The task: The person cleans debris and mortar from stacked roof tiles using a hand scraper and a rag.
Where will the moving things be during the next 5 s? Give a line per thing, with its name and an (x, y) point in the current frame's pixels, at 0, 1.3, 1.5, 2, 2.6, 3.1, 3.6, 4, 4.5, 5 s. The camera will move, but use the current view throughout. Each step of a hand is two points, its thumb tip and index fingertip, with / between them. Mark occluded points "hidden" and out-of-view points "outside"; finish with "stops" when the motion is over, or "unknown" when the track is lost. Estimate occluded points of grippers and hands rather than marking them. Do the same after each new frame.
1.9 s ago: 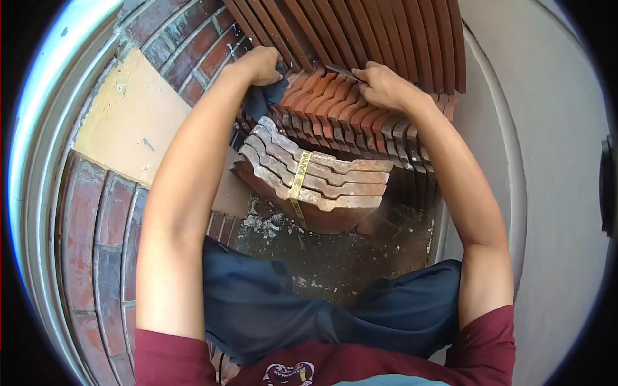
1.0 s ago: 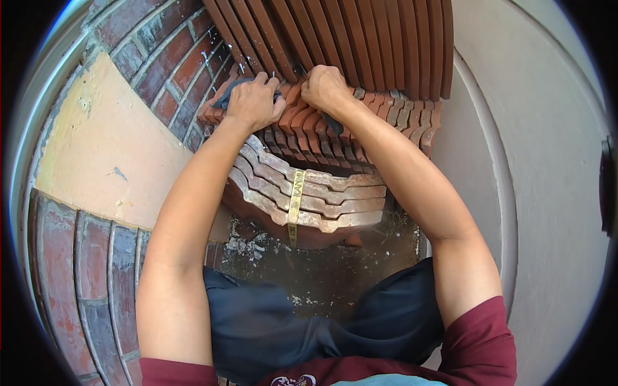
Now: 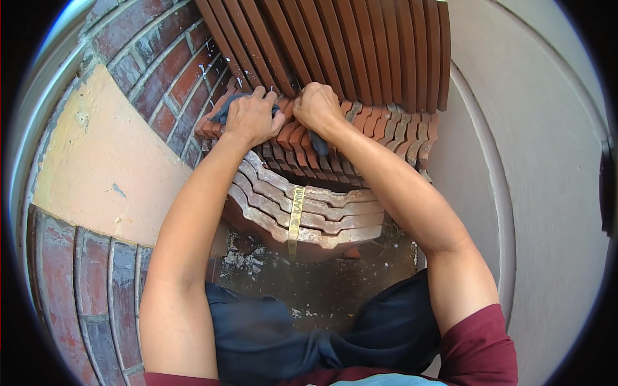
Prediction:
blue-handled metal scraper: (308, 114) (321, 85) (326, 84) (315, 74) (317, 80) (302, 89) (301, 93) (301, 87) stops
dark blue-gray rag: (238, 106) (241, 112) (249, 118) (256, 123) (256, 123) (252, 127) stops
left hand: (277, 111)/(270, 101) (267, 93)/(260, 91) (278, 97)/(266, 94) (270, 94)/(259, 85) (265, 100)/(257, 88) (261, 93)/(247, 80) (257, 96)/(251, 81) (255, 97)/(250, 85) (255, 104)/(251, 90) (248, 99)/(247, 82)
right hand: (299, 100)/(305, 102) (330, 89)/(326, 84) (327, 83)/(330, 81) (312, 75)/(319, 74) (312, 77)/(321, 74) (298, 85)/(305, 84) (298, 90)/(303, 88) (298, 86)/(301, 82) stops

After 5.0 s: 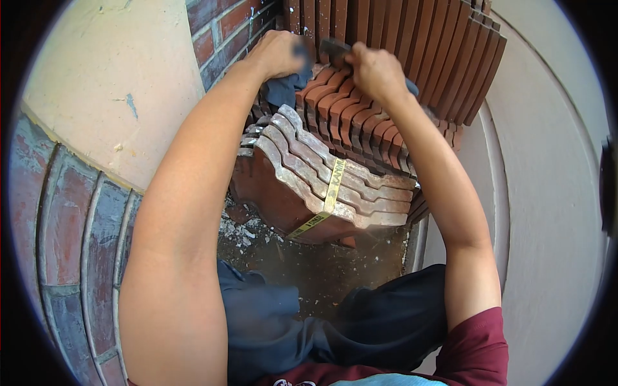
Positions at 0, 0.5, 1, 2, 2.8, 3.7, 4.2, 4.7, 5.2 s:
blue-handled metal scraper: (355, 59) (342, 49) (344, 30) (356, 89) (353, 84) (372, 85) (365, 83) (368, 83) (358, 75)
dark blue-gray rag: (289, 82) (285, 78) (286, 78) (286, 67) stops
left hand: (296, 57)/(297, 40) (289, 56)/(284, 39) (291, 60)/(286, 46) (358, 45)/(357, 64) (354, 68)/(331, 61) (379, 73)/(366, 64) (364, 70)/(353, 49) (364, 71)/(354, 50) (357, 66)/(356, 61)
right hand: (352, 55)/(357, 57) (340, 47)/(345, 47) (339, 30)/(345, 32) (349, 82)/(343, 79) (365, 115)/(355, 100) (382, 97)/(365, 105) (380, 93)/(365, 98) (379, 91)/(368, 105) (375, 87)/(362, 92)

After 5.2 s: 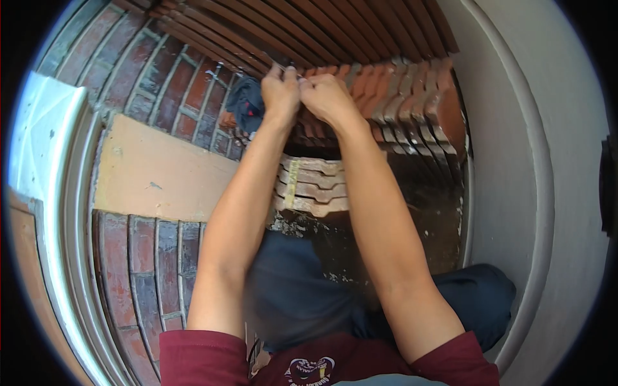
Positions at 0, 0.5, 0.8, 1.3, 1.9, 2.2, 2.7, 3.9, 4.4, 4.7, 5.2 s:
blue-handled metal scraper: (294, 76) (296, 80) (303, 79) (295, 80) (300, 80) (298, 80) (293, 83) (302, 73) (290, 72) (287, 72) (276, 59)
left hand: (290, 69)/(293, 62) (297, 70)/(294, 68) (295, 73)/(297, 73) (293, 70)/(297, 73) (296, 74)/(300, 79) (291, 72)/(295, 68) (277, 73)/(288, 70) (296, 61)/(276, 59) (279, 57)/(262, 53) (280, 61)/(263, 54) (262, 50)/(248, 44)
right hand: (304, 81)/(307, 87) (305, 85)/(304, 89) (304, 86)/(308, 83) (303, 86)/(307, 107) (311, 87)/(311, 102) (304, 88)/(310, 90) (298, 100)/(298, 80) (306, 90)/(309, 71) (293, 87)/(291, 70) (292, 91)/(290, 70) (287, 78)/(280, 58)

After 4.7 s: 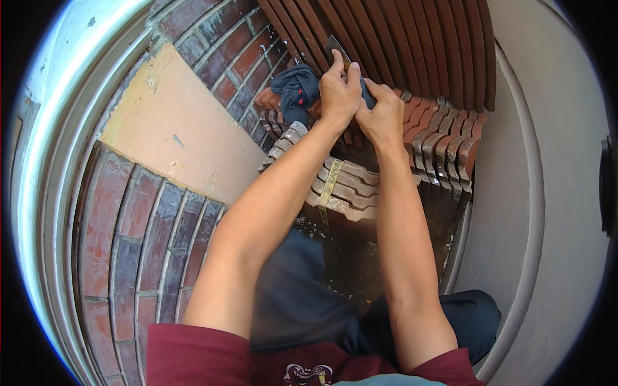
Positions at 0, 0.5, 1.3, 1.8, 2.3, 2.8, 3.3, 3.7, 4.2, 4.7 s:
blue-handled metal scraper: (356, 77) (355, 62) (360, 67) (331, 34) (324, 34) (318, 23) (323, 29) (346, 55) (342, 63) (345, 68)
left hand: (355, 64)/(335, 51) (348, 48)/(329, 36) (352, 51)/(331, 50) (321, 18)/(304, 15) (313, 21)/(307, 18) (309, 15)/(303, 12) (310, 15)/(305, 14) (335, 41)/(320, 41) (332, 53)/(323, 50) (339, 59)/(329, 55)
right hand: (357, 96)/(361, 77) (360, 83)/(361, 62) (368, 84)/(363, 62) (343, 54)/(337, 28) (333, 54)/(333, 28) (331, 53)/(330, 22) (334, 50)/(334, 25) (356, 82)/(354, 49) (351, 93)/(351, 59) (351, 99)/(351, 62)

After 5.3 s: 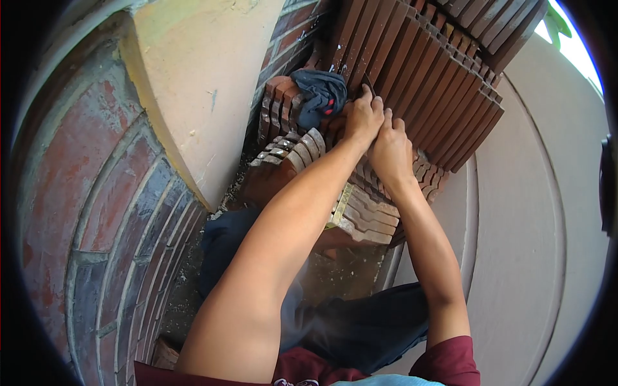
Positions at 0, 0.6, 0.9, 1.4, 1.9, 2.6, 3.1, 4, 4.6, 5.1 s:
blue-handled metal scraper: (380, 106) (405, 122) (399, 132) (389, 100) (386, 96) (387, 104) (383, 112) (395, 99) (447, 100) (452, 108)
dark blue-gray rag: (320, 94) (320, 94) (320, 94) (320, 94) (320, 94) (320, 94) (320, 94) (320, 94) (377, 92) (371, 97)
left hand: (378, 96)/(365, 83) (406, 115)/(386, 97) (406, 130)/(386, 106) (391, 90)/(376, 82) (384, 80)/(375, 75) (387, 94)/(376, 89) (382, 97)/(368, 92) (400, 98)/(377, 77) (383, 78)/(378, 70) (378, 103)/(372, 78)
right hand: (377, 133)/(391, 107) (398, 147)/(409, 127) (387, 158)/(404, 133) (382, 129)/(398, 99) (379, 125)/(395, 95) (384, 137)/(399, 106) (381, 137)/(394, 107) (395, 126)/(402, 107) (444, 116)/(450, 104) (448, 123)/(455, 112)

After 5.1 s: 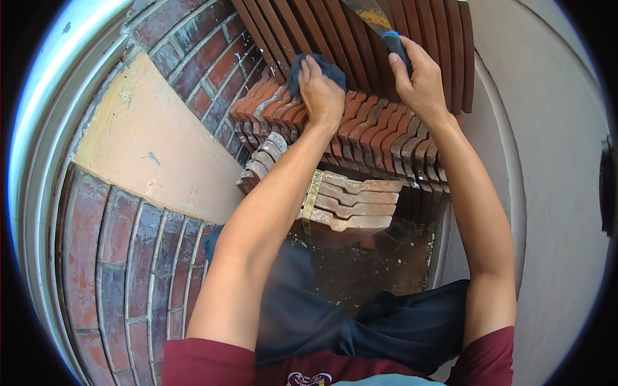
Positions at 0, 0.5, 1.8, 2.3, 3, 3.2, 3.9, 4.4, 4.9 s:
blue-handled metal scraper: (388, 35) (385, 31) (396, 23) (391, 26) (368, 29) (358, 46) (319, 72) (268, 40) (280, 40)
dark blue-gray rag: (317, 75) (312, 71) (311, 74) (300, 77) (311, 109) (267, 87) (271, 89) (274, 95) (275, 95)
left hand: (325, 77)/(306, 58) (332, 69)/(304, 46) (314, 50)/(300, 23) (319, 82)/(304, 57) (316, 113)/(305, 107) (268, 84)/(263, 72) (279, 71)/(264, 60) (260, 88)/(268, 75) (261, 88)/(268, 76)
right hand: (394, 54)/(397, 37) (391, 51)/(394, 34) (405, 46)/(407, 28) (400, 48)/(402, 31) (385, 50)/(385, 27) (383, 63)/(381, 48) (314, 68)/(330, 42) (257, 9)/outside (268, 5)/outside

